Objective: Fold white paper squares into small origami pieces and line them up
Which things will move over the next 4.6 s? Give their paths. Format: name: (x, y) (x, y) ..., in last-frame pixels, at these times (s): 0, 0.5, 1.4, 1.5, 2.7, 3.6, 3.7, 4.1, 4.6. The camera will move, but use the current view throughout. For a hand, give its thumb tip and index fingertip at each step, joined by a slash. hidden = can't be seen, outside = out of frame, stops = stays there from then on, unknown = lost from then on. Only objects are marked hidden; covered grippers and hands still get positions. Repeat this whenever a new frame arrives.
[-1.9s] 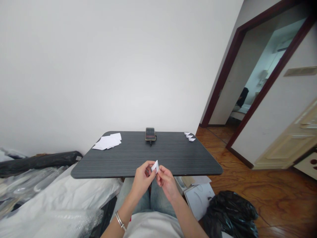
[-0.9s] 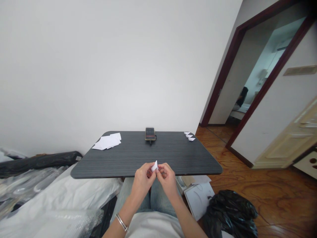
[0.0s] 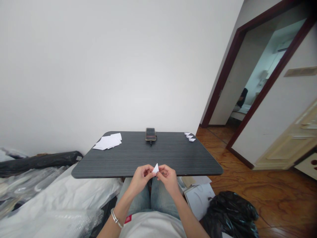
white origami boat: (156, 169) (156, 170) (156, 166) (156, 166) (156, 169) (157, 169) (157, 169) (163, 166) (185, 158)
left hand: (157, 173)/(156, 175) (156, 173)/(156, 175) (147, 165)/(148, 165) (147, 165)/(148, 162) (153, 168)/(153, 168) (150, 170)/(152, 172) (150, 170)/(152, 172) (144, 165)/(146, 161) (140, 160)/(141, 158)
right hand: (155, 172)/(156, 170) (156, 172)/(156, 170) (165, 168)/(161, 172) (165, 168)/(161, 173) (164, 170)/(160, 173) (165, 169)/(162, 172) (165, 169)/(161, 172) (170, 167)/(168, 169) (192, 158)/(189, 159)

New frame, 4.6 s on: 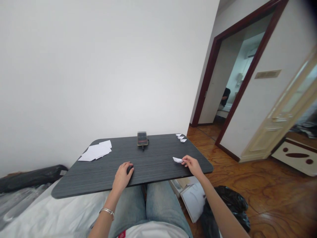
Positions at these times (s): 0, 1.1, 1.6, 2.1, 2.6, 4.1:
white origami boat: (177, 160) (185, 145) stops
left hand: (132, 168)/(133, 165) (133, 167)/(133, 166) (133, 167)/(134, 166) (133, 168)/(133, 166) (133, 168)/(133, 166) (97, 161)/(96, 155)
right hand: (184, 160)/(182, 161) (191, 143)/(189, 144) (190, 142)/(188, 142) (190, 142)/(188, 142) (194, 140)/(191, 139) (153, 169)/(153, 163)

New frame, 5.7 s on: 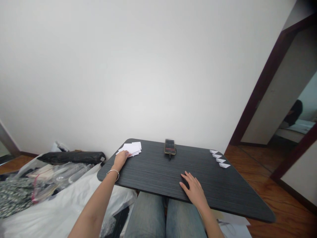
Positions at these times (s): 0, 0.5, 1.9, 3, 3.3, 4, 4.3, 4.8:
white paper square: (128, 149) (131, 152) (178, 179) (177, 179) (177, 176) (178, 178) stops
left hand: (131, 154)/(129, 156) (125, 151)/(127, 149) (176, 177)/(176, 177) (175, 184)/(176, 181) (175, 180)/(177, 180) (174, 180)/(173, 171) (174, 179)/(173, 173) (174, 179)/(174, 174)

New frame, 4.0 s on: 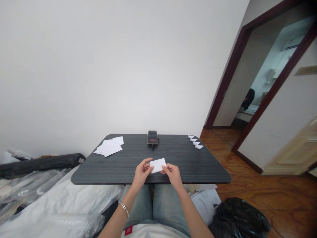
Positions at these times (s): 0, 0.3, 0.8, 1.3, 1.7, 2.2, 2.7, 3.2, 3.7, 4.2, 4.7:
white paper square: (158, 165) (158, 165) (158, 166) (158, 167) (158, 167) (158, 166) (159, 167) (163, 169) (164, 170) (163, 169) (166, 166)
left hand: (154, 168)/(153, 160) (154, 167)/(154, 162) (154, 167)/(154, 163) (154, 167)/(154, 163) (154, 167)/(154, 163) (154, 167)/(154, 163) (157, 168)/(156, 169) (162, 173)/(162, 175) (162, 173)/(159, 177) (162, 172)/(162, 174) (151, 169)/(147, 178)
right hand: (162, 166)/(162, 172) (162, 166)/(163, 172) (162, 166)/(163, 172) (162, 165)/(162, 163) (162, 165)/(162, 167) (162, 166)/(162, 168) (164, 166)/(163, 168) (168, 170)/(167, 173) (169, 171)/(169, 174) (169, 171)/(167, 172) (174, 168)/(173, 171)

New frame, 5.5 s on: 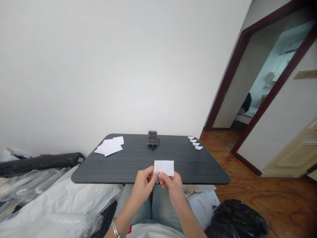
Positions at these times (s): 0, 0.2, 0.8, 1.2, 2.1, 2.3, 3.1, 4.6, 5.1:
white paper square: (164, 168) (164, 168) (158, 164) (159, 164) (161, 166) (164, 164) (158, 167) (156, 171) (159, 174)
left hand: (160, 172)/(159, 181) (160, 173)/(159, 181) (155, 169)/(153, 177) (155, 168)/(155, 175) (156, 172)/(153, 178) (152, 169)/(151, 174) (156, 174)/(158, 175) (157, 172)/(152, 178) (160, 175)/(156, 181)
right hand: (161, 171)/(160, 174) (160, 172)/(160, 176) (166, 170)/(167, 175) (166, 169)/(162, 172) (162, 170)/(163, 177) (165, 169)/(165, 176) (161, 174)/(162, 179) (167, 166)/(167, 173) (167, 167)/(167, 176)

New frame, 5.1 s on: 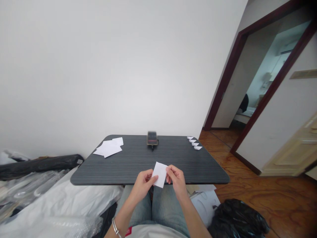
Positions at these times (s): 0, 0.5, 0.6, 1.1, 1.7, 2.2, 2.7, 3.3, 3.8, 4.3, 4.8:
left hand: (160, 175)/(156, 182) (158, 172)/(157, 183) (157, 172)/(156, 184) (154, 173)/(155, 164) (153, 175)/(157, 171) (155, 176)/(158, 174) (156, 175)/(155, 180) (158, 173)/(153, 166) (158, 172)/(155, 169) stops
right hand: (166, 167)/(167, 176) (165, 168)/(165, 176) (165, 168)/(165, 176) (165, 168)/(167, 176) (164, 170)/(163, 167) (162, 175)/(159, 176) (164, 174)/(164, 180) (163, 171)/(164, 179) (163, 171)/(164, 178) (162, 170)/(163, 171) (162, 170)/(163, 173)

